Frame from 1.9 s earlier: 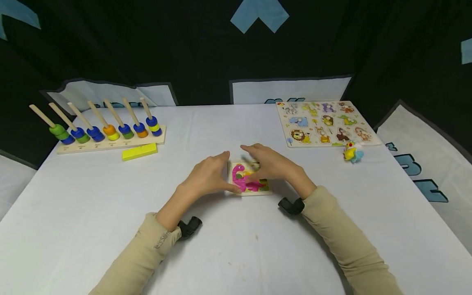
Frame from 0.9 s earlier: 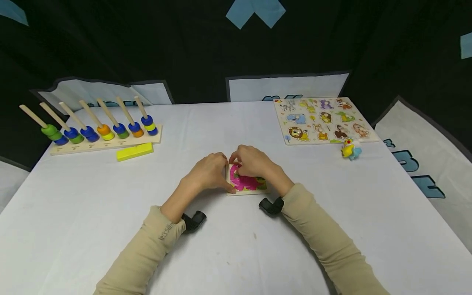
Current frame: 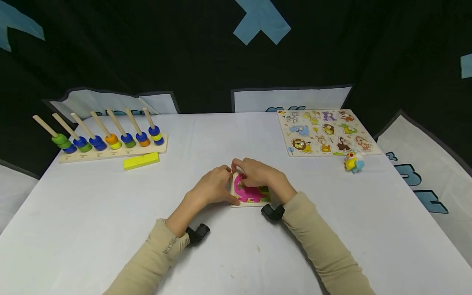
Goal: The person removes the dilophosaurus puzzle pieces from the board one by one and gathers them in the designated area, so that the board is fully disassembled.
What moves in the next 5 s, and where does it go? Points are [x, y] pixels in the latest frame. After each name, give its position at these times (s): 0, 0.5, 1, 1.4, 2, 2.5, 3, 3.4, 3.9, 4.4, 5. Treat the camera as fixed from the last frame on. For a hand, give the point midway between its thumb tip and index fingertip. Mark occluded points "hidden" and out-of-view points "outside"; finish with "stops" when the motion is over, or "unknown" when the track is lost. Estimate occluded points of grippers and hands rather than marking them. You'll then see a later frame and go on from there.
puzzle piece with pink dinosaur head: [238, 178] [239, 178] [238, 177] [238, 177] [237, 177] [248, 171] [272, 165] [278, 169] stops
right hand: [232, 178] [234, 178] [234, 177] [234, 178] [231, 177] [242, 170] [265, 163] [272, 167] stops

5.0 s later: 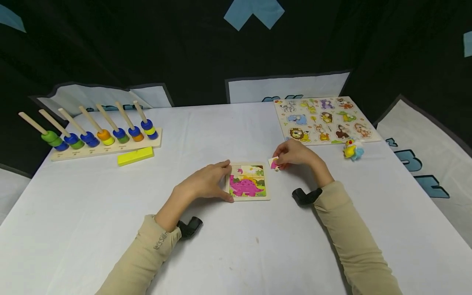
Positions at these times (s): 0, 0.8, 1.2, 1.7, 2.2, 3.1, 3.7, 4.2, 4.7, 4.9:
right hand: [269, 161] [270, 165] [271, 163] [268, 154] [239, 170] [237, 171] [238, 169] [237, 169] [240, 162] [243, 161]

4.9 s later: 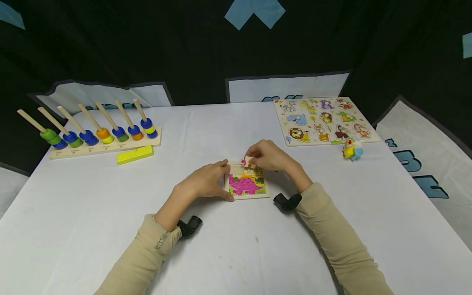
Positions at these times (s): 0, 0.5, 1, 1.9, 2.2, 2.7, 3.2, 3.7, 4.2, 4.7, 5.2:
cream puzzle piece with small pink snout: [248, 161] [256, 160] [272, 159] [296, 162] stops
right hand: [242, 161] [251, 159] [267, 155] [289, 159] [289, 160] [291, 161] [291, 161] [292, 162] [294, 155] [267, 152] [248, 166]

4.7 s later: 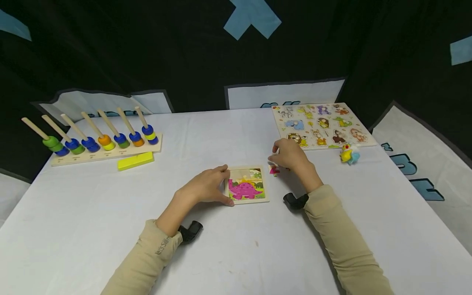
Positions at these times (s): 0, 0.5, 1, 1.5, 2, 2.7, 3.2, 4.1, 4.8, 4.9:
cream puzzle piece with green foliage: [256, 173] [256, 173] [254, 174] [254, 174] [254, 172] [254, 171] [254, 171] [268, 156] [283, 156] [288, 158]
right hand: [265, 156] [247, 170] [248, 175] [250, 174] [250, 173] [248, 173] [247, 171] [260, 150] [278, 152] [283, 152]

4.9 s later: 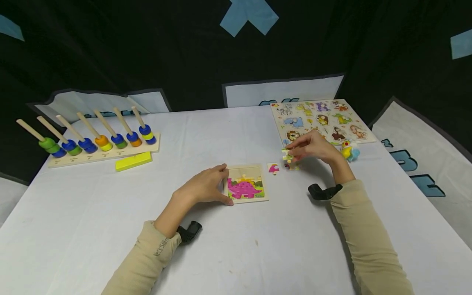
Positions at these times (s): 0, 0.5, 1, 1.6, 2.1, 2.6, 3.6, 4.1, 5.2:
cream puzzle piece with green foliage: [288, 157] [311, 163] stops
right hand: [282, 151] [303, 157] [303, 161] [306, 161] [305, 157] [272, 149] [228, 184] [228, 184] [231, 178]

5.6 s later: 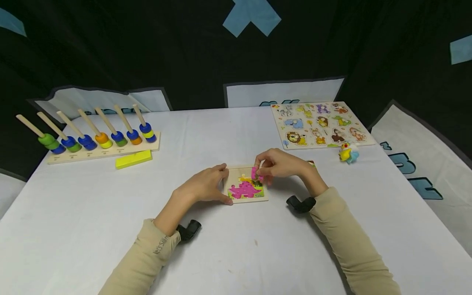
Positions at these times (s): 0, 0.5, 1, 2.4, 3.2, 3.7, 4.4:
puzzle piece with pink dinosaur neck: [257, 174] [276, 183] stops
right hand: [251, 174] [269, 182] [269, 183] [272, 181] [270, 161] [238, 172] [238, 181]

